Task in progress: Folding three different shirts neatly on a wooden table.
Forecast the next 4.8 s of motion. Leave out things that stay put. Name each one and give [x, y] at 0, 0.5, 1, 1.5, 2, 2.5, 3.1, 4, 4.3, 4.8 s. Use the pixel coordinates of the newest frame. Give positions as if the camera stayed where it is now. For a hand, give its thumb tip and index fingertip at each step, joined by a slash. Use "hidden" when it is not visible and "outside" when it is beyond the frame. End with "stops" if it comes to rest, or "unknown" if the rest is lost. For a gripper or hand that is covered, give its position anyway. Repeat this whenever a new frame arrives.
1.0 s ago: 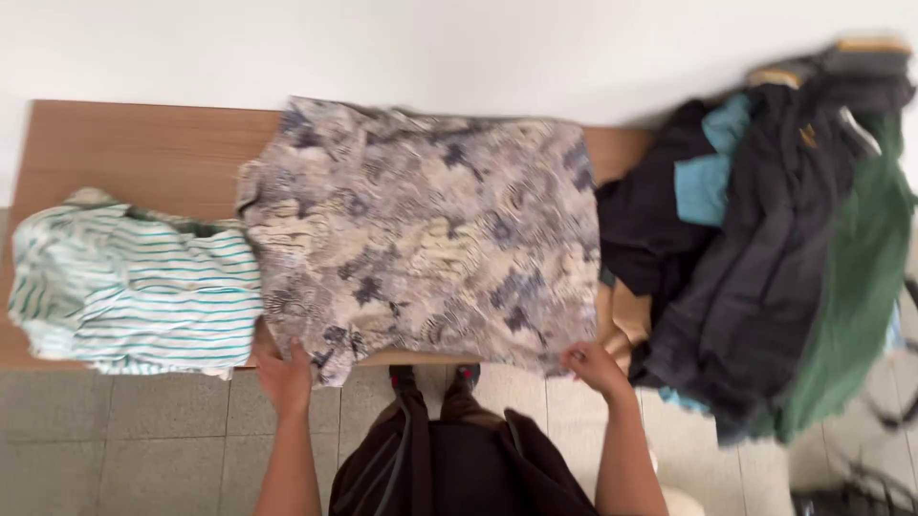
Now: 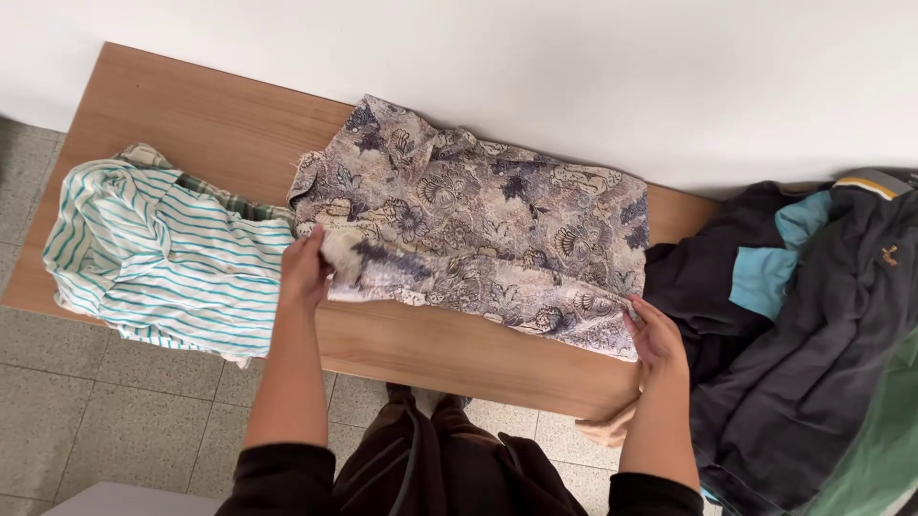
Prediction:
purple and beige patterned shirt: [476, 229] [476, 221] [476, 224] [474, 224] [483, 246] [481, 251] [481, 251] [481, 251] [481, 251] [489, 262]
left hand: [321, 225]/[328, 234] [361, 223]/[346, 230] [355, 218]/[346, 195] [342, 262]/[354, 232] [357, 294]/[366, 273] [298, 303]/[279, 261] [278, 315]/[219, 268] [271, 299]/[202, 265] [325, 251]/[278, 210] [433, 225]/[413, 189]
right hand: [635, 303]/[634, 296] [607, 280]/[643, 273] [430, 269]/[428, 248] [497, 326]/[496, 280] [573, 354]/[552, 321] [539, 340]/[538, 302] [250, 253]/[243, 208] [230, 247]/[223, 212] [324, 210]/[323, 172] [562, 224]/[588, 206]

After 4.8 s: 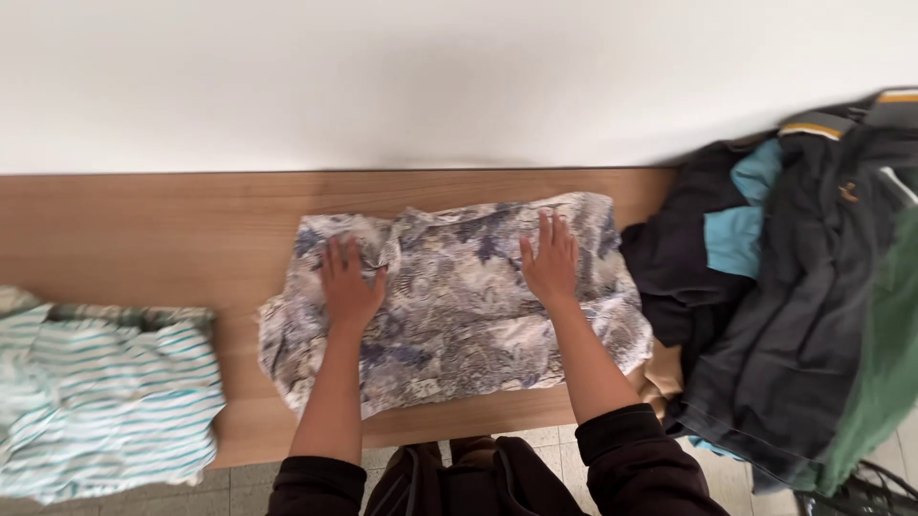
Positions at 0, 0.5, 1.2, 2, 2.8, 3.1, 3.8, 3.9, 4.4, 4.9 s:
purple and beige patterned shirt: [456, 301] [455, 296] [452, 292] [445, 300] [447, 327] [448, 337] [443, 328] stops
left hand: [384, 273]/[352, 239] [372, 265]/[336, 235] [367, 241]/[333, 216] [343, 254]/[348, 238] [394, 375]/[375, 349] [326, 307]/[308, 295] [287, 269]/[275, 273] [286, 274]/[261, 272] [332, 348]/[336, 330] [319, 300]/[310, 306]
right hand: [521, 240]/[542, 214] [528, 255]/[547, 231] [540, 228]/[561, 202] [573, 228]/[578, 218] [586, 298]/[585, 285] [470, 316]/[463, 293] [400, 312]/[414, 288] [401, 313]/[413, 290] [402, 294]/[412, 281] [414, 295]/[426, 270]

